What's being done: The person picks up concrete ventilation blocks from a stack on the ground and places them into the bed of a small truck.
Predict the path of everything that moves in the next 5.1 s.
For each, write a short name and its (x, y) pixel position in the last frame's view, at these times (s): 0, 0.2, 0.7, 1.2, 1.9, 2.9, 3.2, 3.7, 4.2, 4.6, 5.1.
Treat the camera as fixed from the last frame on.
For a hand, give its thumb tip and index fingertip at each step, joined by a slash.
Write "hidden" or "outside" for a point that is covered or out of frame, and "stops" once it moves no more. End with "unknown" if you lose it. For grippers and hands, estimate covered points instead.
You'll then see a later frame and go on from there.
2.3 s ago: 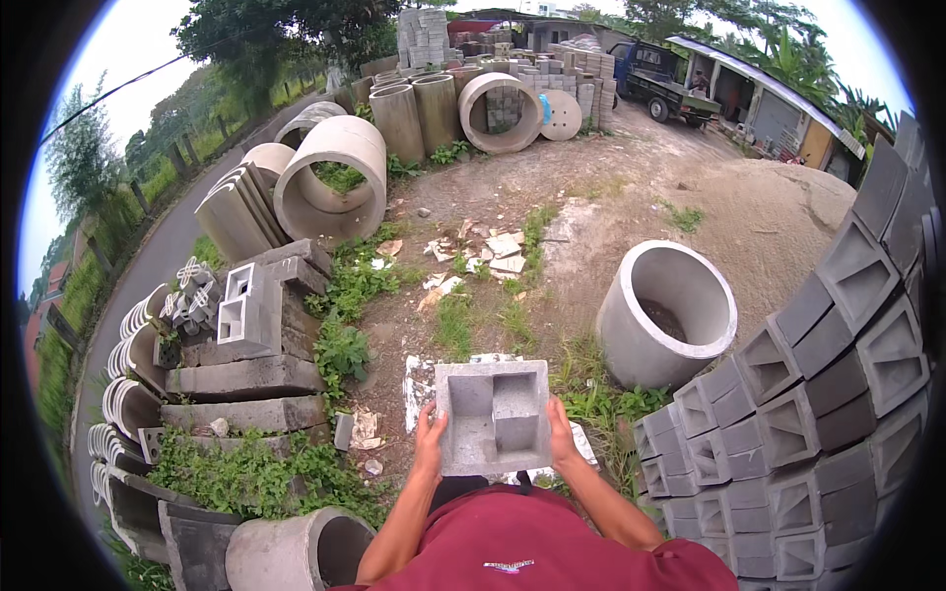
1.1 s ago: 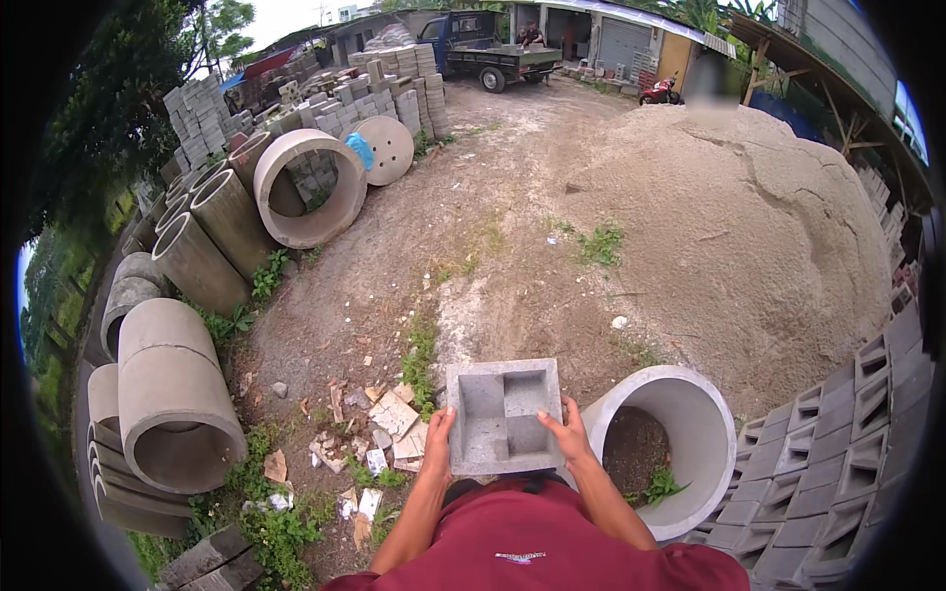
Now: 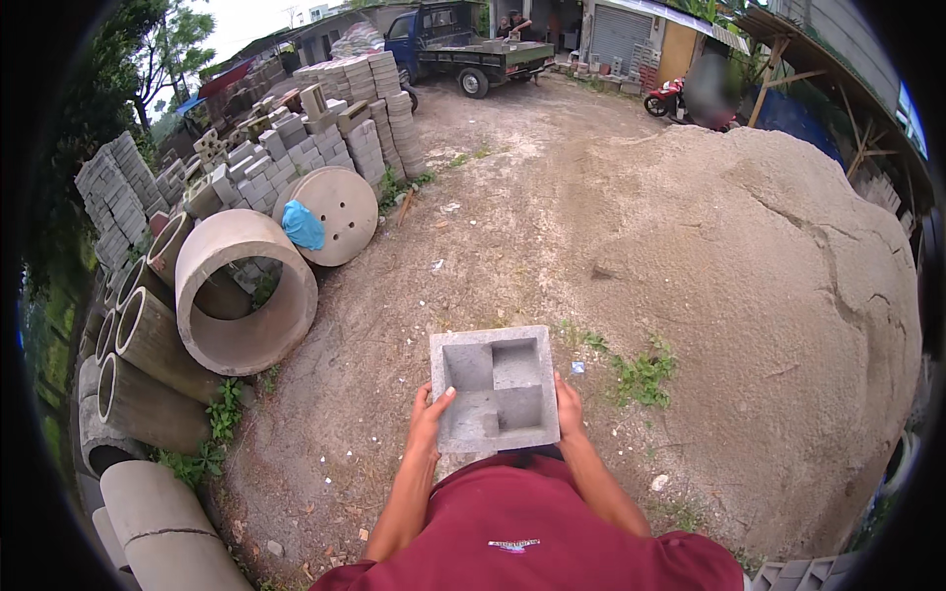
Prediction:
light gray concrete ventilation block with square recesses: (494, 389) (501, 294) (498, 171) (504, 120) (511, 86) (530, 66) (537, 62) (541, 60) (540, 56) stops
left hand: (452, 391)/(442, 381) (465, 307)/(455, 307) (465, 178)/(470, 185) (480, 128)/(483, 134) (494, 90)/(496, 94) (522, 72)/(517, 74) (530, 68)/(526, 70) (534, 66)/(531, 68) (533, 61)/(530, 63) (535, 58)/(532, 60) (535, 52)/(533, 55)
right hand: (558, 376)/(539, 376) (556, 292)/(536, 303) (538, 181)/(525, 191) (524, 129)/(524, 135) (532, 93)/(526, 97) (543, 72)/(540, 76) (550, 70)/(547, 72) (550, 65)/(549, 67) (547, 60)/(546, 63) (547, 58)/(546, 60) (546, 52)/(544, 54)

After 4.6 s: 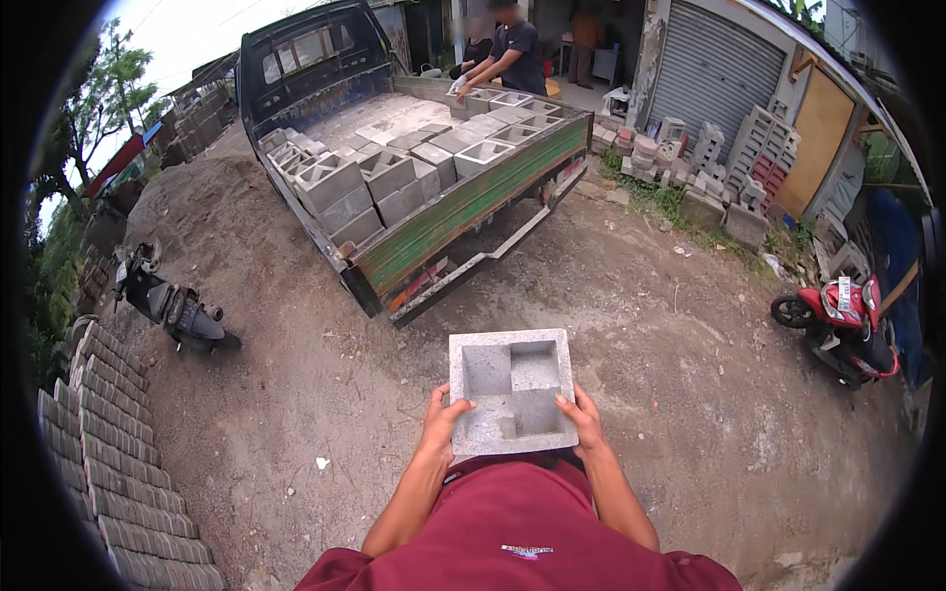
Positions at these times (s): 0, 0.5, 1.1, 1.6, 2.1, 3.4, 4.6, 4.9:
light gray concrete ventilation block with square recesses: (511, 392) (536, 221) (518, 133) (509, 115) (490, 71) hidden hidden hidden
left hand: (472, 405)/(458, 384) (503, 238)/(495, 242) (492, 139)/(490, 148) (485, 120)/(487, 129) (477, 125)/(476, 130) (497, 477)/(497, 481) unknown
right hand: (557, 399)/(555, 377) (567, 230)/(559, 227) (542, 136)/(537, 138) (527, 116)/(523, 121) (522, 112)/(517, 117) (454, 450)/(448, 451) unknown

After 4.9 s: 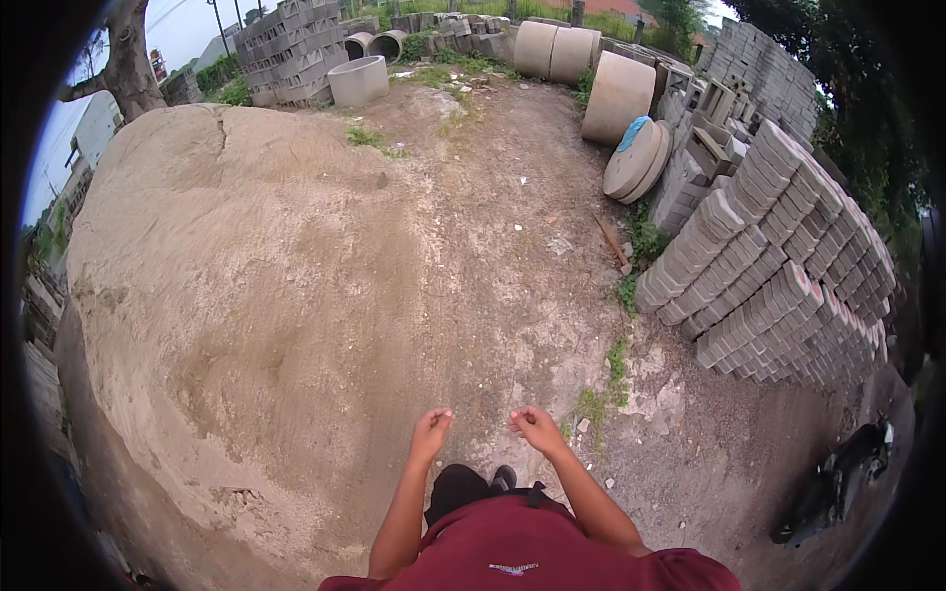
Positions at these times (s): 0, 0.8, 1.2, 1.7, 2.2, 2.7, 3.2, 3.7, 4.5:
left hand: (447, 416)/(448, 414) (424, 186)/(424, 189) (429, 123)/(428, 127) (424, 96)/(424, 99) (415, 67)/(415, 70) (417, 50)/(416, 52) (405, 41)/(405, 43) (393, 38)/(393, 40) (371, 37)/(370, 39)
right hand: (510, 417)/(509, 417) (461, 189)/(463, 194) (456, 120)/(459, 123) (449, 92)/(450, 96) (436, 63)/(438, 65) (427, 47)/(429, 48) (418, 36)/(419, 39) (405, 35)/(406, 36) (382, 33)/(382, 34)

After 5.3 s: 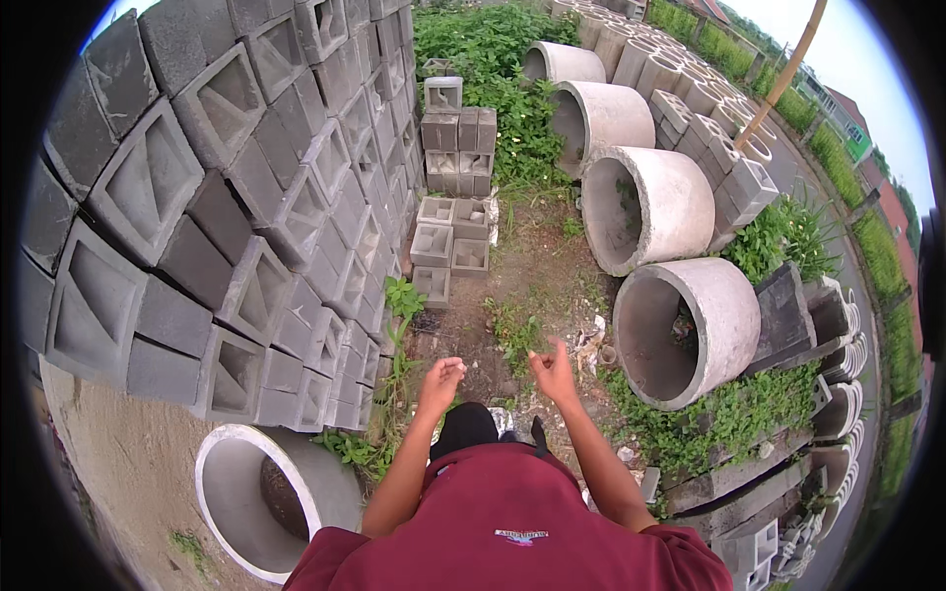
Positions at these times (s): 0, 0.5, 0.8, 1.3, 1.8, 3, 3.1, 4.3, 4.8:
gray concrete ventilation block with angled recesses: (436, 211) (436, 211) (436, 211) (436, 211) (429, 248) (456, 210) (459, 203) (503, 502) outside
left hand: (459, 368)/(460, 362) (457, 224)/(455, 225) (443, 194)/(441, 197) (460, 239)/(456, 245) (432, 261)/(430, 279) (464, 226)/(461, 242) (468, 219)/(464, 237) (547, 519)/(541, 525) outside
right hand: (529, 357)/(547, 340) (535, 226)/(544, 220) (515, 183)/(519, 178) (470, 201)/(468, 196) (439, 238)/(436, 233) (465, 197)/(452, 196) (470, 191)/(450, 188) (470, 476)/(447, 495) outside

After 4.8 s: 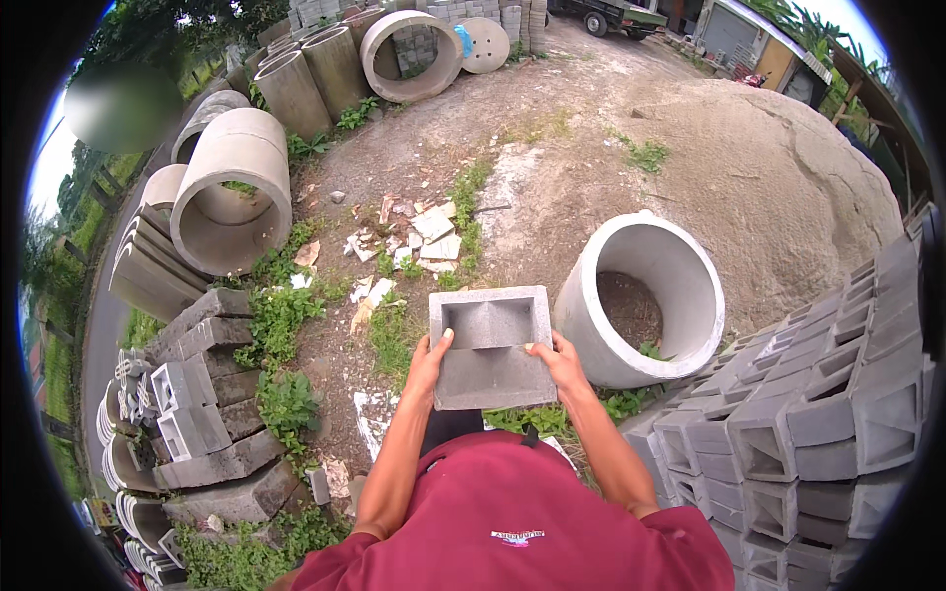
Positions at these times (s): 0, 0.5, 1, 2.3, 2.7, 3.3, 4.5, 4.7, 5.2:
gray concrete ventilation block with angled recesses: (492, 347) (508, 110) (540, 42) (593, 5) (600, 4) (613, 3) (639, 7) (643, 7) (654, 12)
left hand: (451, 329)/(446, 329) (478, 140)/(481, 158) (514, 64)/(515, 75) (579, 13)/(577, 19) (588, 10)/(587, 16) (602, 11)/(601, 15) (634, 11)/(631, 14) (638, 11)/(635, 14) (650, 14)/(648, 18)
right hand: (530, 346)/(530, 330) (545, 162)/(544, 163) (569, 78)/(565, 83) (606, 22)/(605, 26) (610, 18)/(610, 22) (620, 15)/(621, 18) (644, 18)/(646, 20) (649, 17)/(649, 20) (660, 21)/(661, 25)

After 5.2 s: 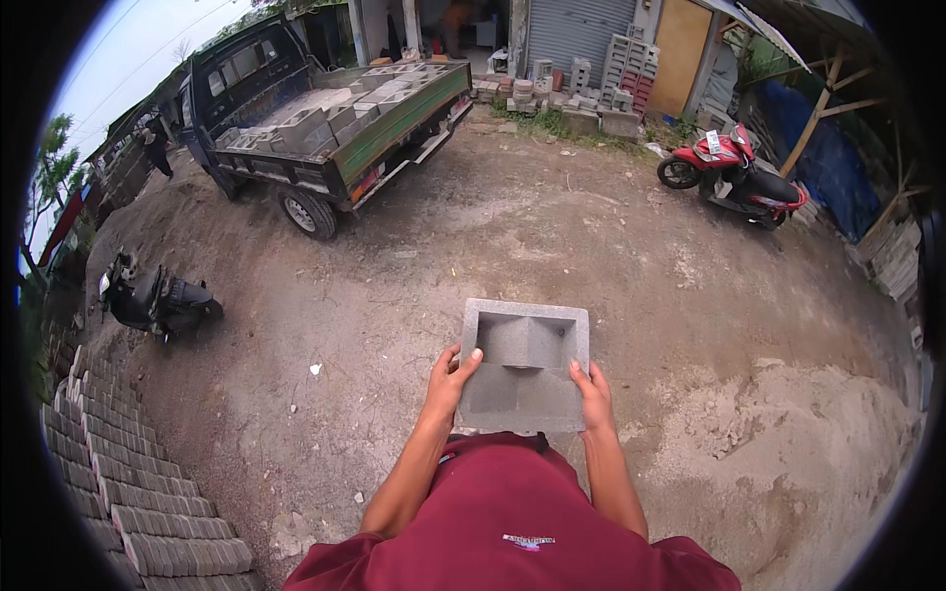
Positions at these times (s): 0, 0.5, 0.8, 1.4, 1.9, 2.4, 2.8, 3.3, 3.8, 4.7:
gray concrete ventilation block with angled recesses: (523, 365) (530, 197) (527, 151) (523, 101) (519, 77) (505, 59) (483, 54) (448, 49) (407, 47) (355, 77)
left hand: (480, 350)/(467, 343) (504, 188)/(489, 200) (510, 145)/(493, 156) (512, 96)/(499, 102) (511, 74)/(501, 81) (498, 57)/(490, 63) (477, 53)/(469, 59) (446, 49)/(439, 56) (409, 48)/(400, 52) (360, 76)/(359, 80)
right hand: (575, 363)/(572, 354) (555, 194)/(559, 197) (546, 147)/(549, 149) (537, 100)/(540, 102) (531, 75)/(530, 76) (515, 58)/(515, 58) (492, 51)/(490, 51) (454, 45)/(449, 47) (412, 43)/(405, 43) (353, 74)/(346, 80)

